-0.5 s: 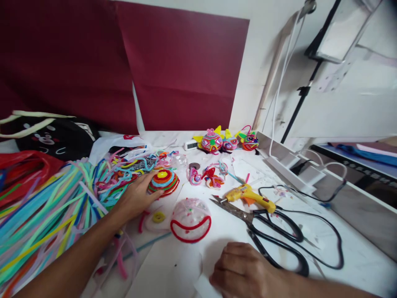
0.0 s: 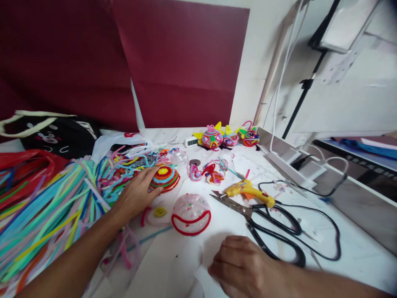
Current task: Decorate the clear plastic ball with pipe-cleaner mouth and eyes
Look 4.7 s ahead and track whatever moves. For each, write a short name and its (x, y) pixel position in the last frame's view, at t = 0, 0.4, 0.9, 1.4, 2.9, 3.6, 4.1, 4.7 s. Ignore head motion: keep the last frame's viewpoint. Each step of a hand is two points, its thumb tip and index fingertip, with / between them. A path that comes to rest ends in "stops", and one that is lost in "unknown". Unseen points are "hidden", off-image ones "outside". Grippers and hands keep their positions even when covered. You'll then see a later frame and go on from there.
left hand: (161, 185)/(160, 168) (149, 177)/(154, 172) (120, 264)/(132, 246) (100, 283)/(110, 260) (101, 284)/(115, 258) (161, 212)/(163, 216) (168, 191)/(168, 193) (165, 192)/(170, 190)
right hand: (215, 276)/(209, 278) (221, 278)/(221, 288) (223, 279)/(222, 289) (226, 292)/outside outside outside/(216, 296) unknown

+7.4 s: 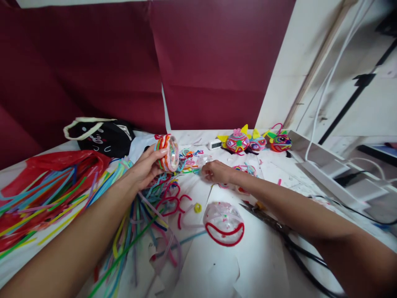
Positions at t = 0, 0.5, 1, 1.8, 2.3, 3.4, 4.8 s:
rainbow striped pipe-cleaner dome: (167, 154) (149, 162) (143, 169) (183, 197) stops
small blue eye piece: hidden hidden hidden hidden hidden (190, 174) (193, 187)
hot pink pipe-cleaner loop: hidden hidden (184, 183) (212, 179) (213, 182) (210, 188) hidden
left hand: (169, 151)/(170, 144) (152, 157)/(156, 150) (155, 165)/(158, 156) (173, 179)/(178, 173) (155, 179)/(164, 175) (189, 174)/(186, 178) (193, 187)/(193, 192)
right hand: (207, 180)/(202, 178) (171, 185)/(176, 185) (182, 173)/(184, 173) (210, 171)/(212, 167) (211, 174)/(212, 168) (207, 177)/(204, 171) (199, 187)/(197, 189)

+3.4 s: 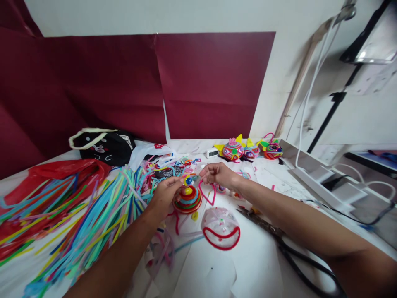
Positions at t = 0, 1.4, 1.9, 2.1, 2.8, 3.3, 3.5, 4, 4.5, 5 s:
small blue eye piece: (189, 180) (192, 192) (194, 196) (193, 195) (193, 195) (193, 195) (194, 196) (195, 196) (199, 198) (199, 197)
left hand: (188, 180)/(185, 184) (192, 192)/(192, 197) (194, 195)/(194, 199) (193, 195)/(195, 198) (196, 192)/(193, 197) (197, 199)/(194, 201) (196, 201)/(194, 201) (197, 200)/(194, 204) (198, 200)/(198, 205) (198, 200)/(198, 208)
right hand: (205, 183)/(202, 177) (197, 192)/(196, 194) (196, 196)/(197, 198) (198, 196)/(198, 200) (196, 199)/(200, 202) (197, 200)/(198, 200) (197, 199)/(197, 197) (198, 200)/(198, 197) (197, 204)/(196, 196) (202, 200)/(198, 201)

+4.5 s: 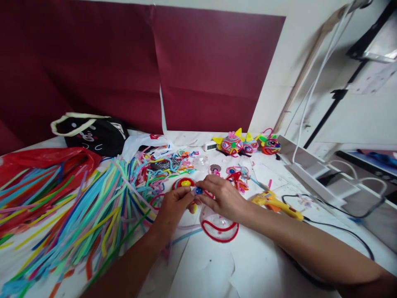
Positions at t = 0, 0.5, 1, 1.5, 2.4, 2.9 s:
right hand: (197, 197)/(195, 189) (202, 192)/(197, 194) (202, 191)/(197, 193) (198, 194)/(197, 193) (203, 204)/(198, 195) (198, 201)/(199, 197)

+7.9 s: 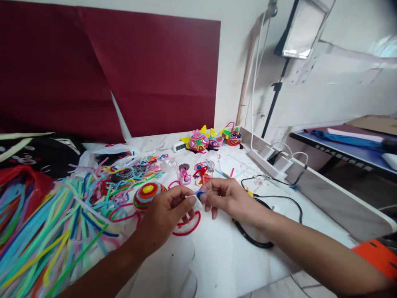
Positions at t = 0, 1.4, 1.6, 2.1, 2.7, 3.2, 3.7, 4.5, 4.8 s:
small blue eye piece: (200, 195) (214, 203) (213, 199) (212, 201) (213, 207) (209, 208) (202, 215) (198, 206) (193, 202)
short pale lilac pipe cleaner: (195, 199) (205, 204) (204, 204) (203, 211) (185, 212) (150, 223) hidden hidden hidden
left hand: (198, 199)/(195, 202) (197, 201)/(196, 207) (195, 203)/(195, 210) (185, 220)/(186, 223) (170, 223)/(170, 229) (138, 224)/(142, 225) (174, 226)/(171, 211) (186, 232)/(181, 197) (185, 219)/(183, 198)
right hand: (197, 199)/(201, 201) (215, 218)/(206, 205) (213, 206)/(210, 204) (216, 203)/(211, 205) (215, 208)/(217, 215) (211, 210)/(211, 215) (200, 222)/(207, 222) (196, 209)/(200, 209) (190, 205)/(197, 207)

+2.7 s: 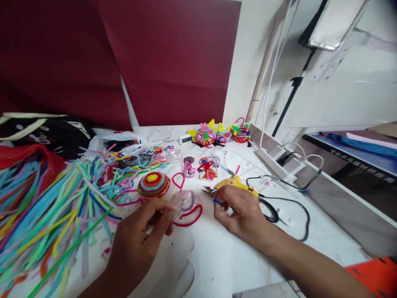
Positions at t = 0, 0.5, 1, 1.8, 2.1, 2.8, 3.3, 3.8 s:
small blue eye piece: (216, 202) (212, 202) (205, 209) (201, 199) (196, 195) (195, 200) stops
short pale lilac pipe cleaner: (187, 204) (152, 211) hidden hidden hidden hidden hidden hidden
left hand: (172, 213)/(171, 219) (140, 211)/(144, 212) (175, 217)/(173, 201) (186, 224)/(183, 189) (186, 210)/(186, 190) (186, 206)/(193, 202) (190, 202)/(194, 200) (192, 202)/(194, 207)
right hand: (219, 204)/(220, 210) (214, 205)/(214, 210) (202, 216)/(209, 216) (199, 202)/(202, 202) (193, 197)/(199, 201) (194, 195)/(200, 205) (195, 200)/(199, 201) (192, 206)/(198, 203)

